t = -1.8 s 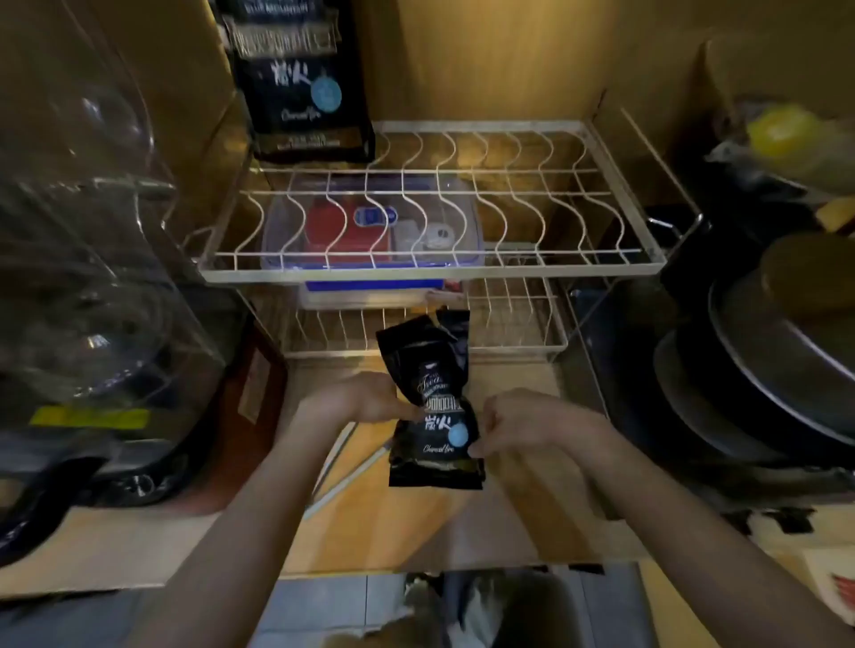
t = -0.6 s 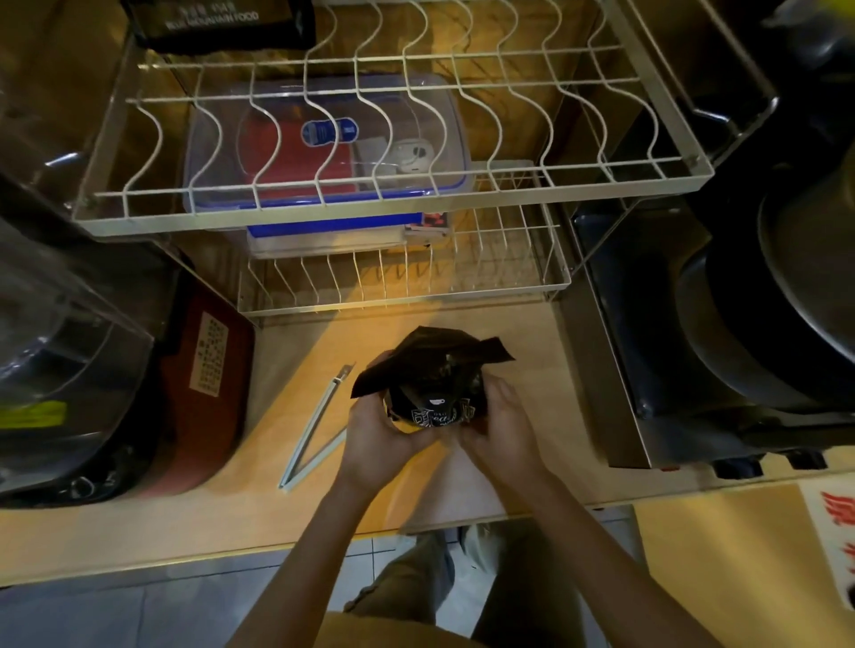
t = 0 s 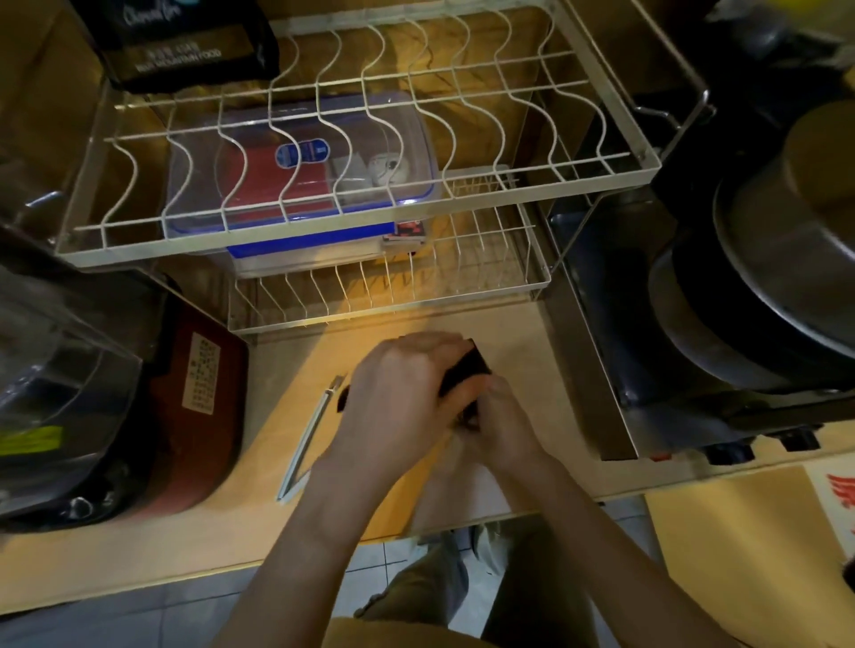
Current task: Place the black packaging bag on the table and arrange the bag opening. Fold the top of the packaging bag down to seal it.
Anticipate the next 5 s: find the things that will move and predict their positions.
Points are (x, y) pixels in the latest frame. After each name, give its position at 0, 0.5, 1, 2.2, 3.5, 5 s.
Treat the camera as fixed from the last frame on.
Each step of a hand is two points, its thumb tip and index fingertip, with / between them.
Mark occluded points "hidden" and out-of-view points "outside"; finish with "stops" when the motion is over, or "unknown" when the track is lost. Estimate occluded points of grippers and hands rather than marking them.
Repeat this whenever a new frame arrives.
black coffee bag: (461, 377) (426, 395) (427, 421) (438, 405) (443, 399) (443, 426)
left hand: (494, 373)/(472, 336) (440, 369)/(445, 336) (442, 388)/(445, 415) (455, 347)/(468, 369) (405, 452)/(397, 452) (413, 471)/(399, 455)
right hand: (449, 426)/(448, 387) (461, 384)/(444, 376) (450, 393)/(444, 390) (459, 432)/(459, 404) (476, 308)/(425, 313) (415, 390)/(421, 396)

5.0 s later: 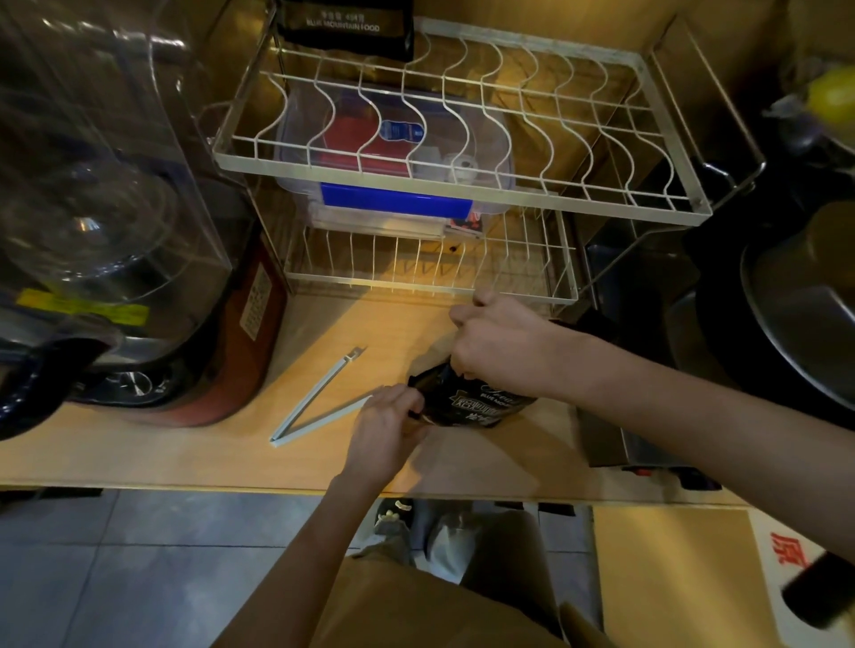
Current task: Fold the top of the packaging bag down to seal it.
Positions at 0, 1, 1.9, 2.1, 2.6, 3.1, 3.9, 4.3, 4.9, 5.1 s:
black coffee bag: (470, 397) (475, 387) (485, 391) (484, 393) (501, 389) (494, 390) (512, 393) (506, 386) (510, 374) (508, 370)
left hand: (424, 437)/(418, 418) (423, 418)/(413, 422) (440, 378)/(446, 361) (447, 379)/(453, 370) (444, 371)/(451, 370) (443, 368)/(447, 373) (470, 387)/(462, 360) (477, 375)/(466, 352) (493, 393)/(484, 337) (485, 390)/(476, 337)
right hand: (464, 354)/(465, 361) (482, 355)/(475, 349) (500, 363)/(504, 377) (493, 371)/(498, 383) (464, 352)/(468, 335) (483, 334)/(471, 330) (491, 354)/(485, 356) (480, 347)/(470, 344) (493, 327)/(489, 331) (470, 343)/(488, 338)

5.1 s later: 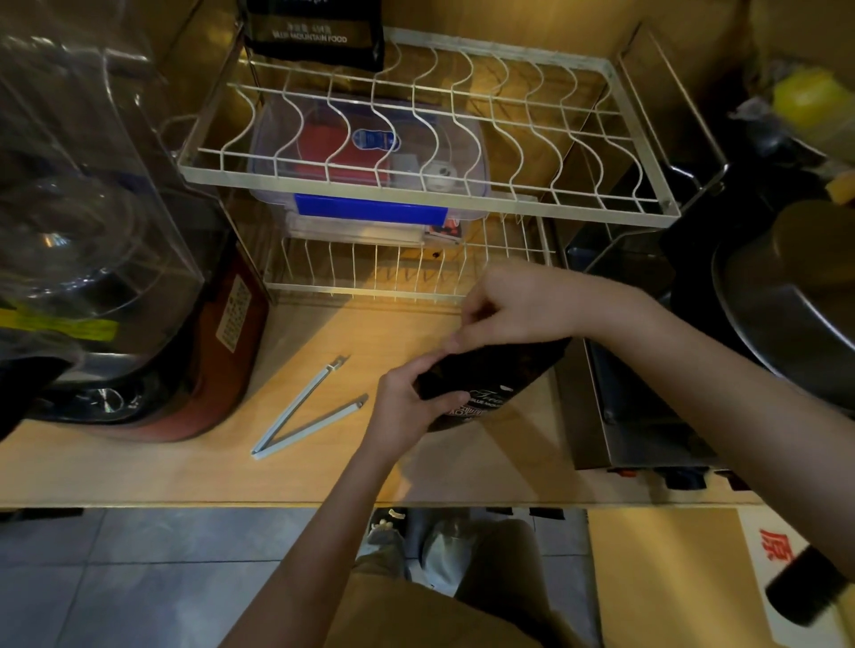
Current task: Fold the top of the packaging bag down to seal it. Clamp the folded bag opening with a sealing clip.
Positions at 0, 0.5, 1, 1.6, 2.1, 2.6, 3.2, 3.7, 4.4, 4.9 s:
black coffee bag: (485, 375) (487, 371) (479, 362) (468, 355) (466, 353) (461, 362) (457, 374) (449, 382) (442, 368) (439, 368)
light blue sealing clip: (305, 413) (305, 413) (305, 413) (305, 413) (305, 413) (305, 413) (305, 413) (305, 413) (305, 413) (330, 355)
left hand: (465, 396)/(454, 343) (450, 376)/(452, 383) (460, 338)/(468, 336) (448, 317)/(461, 326) (460, 346)/(450, 321) (430, 327)/(395, 279) (444, 360)/(442, 330) (434, 348)/(433, 335) (317, 445)/(304, 424) (316, 386)/(324, 379)
right hand: (444, 350)/(464, 344) (480, 328)/(464, 320) (518, 344)/(515, 249) (492, 367)/(490, 359) (480, 355)/(489, 341) (501, 333)/(493, 319) (490, 371)/(493, 332) (482, 357)/(484, 341) (480, 338)/(480, 332) (477, 338)/(477, 331)

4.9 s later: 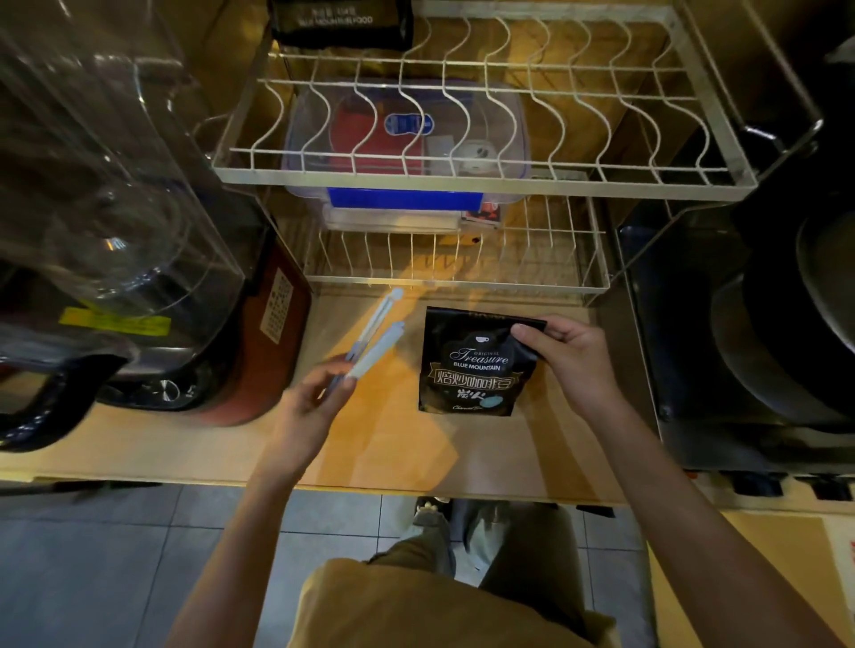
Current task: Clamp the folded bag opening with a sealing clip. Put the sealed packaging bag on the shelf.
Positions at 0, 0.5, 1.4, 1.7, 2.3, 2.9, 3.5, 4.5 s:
black coffee bag: (476, 361) (475, 370) (472, 378) (474, 380) (479, 388) (487, 392) (483, 394) (468, 365)
light blue sealing clip: (366, 347) (440, 329) (484, 349) (497, 342) (515, 349) (523, 357) (517, 358) (491, 333)
left hand: (353, 378)/(361, 371) (411, 347)/(421, 332) (462, 352)/(462, 322) (461, 348)/(462, 324) (501, 348)/(511, 309) (509, 350)/(514, 329) (514, 356)/(508, 340) (449, 423)/(430, 352)
right hand: (516, 330)/(515, 322) (515, 338)/(510, 331) (510, 334)/(504, 326) (524, 355)/(538, 286) (523, 358)/(522, 329) (533, 360)/(540, 346) (528, 361)/(539, 365) (492, 422)/(499, 360)

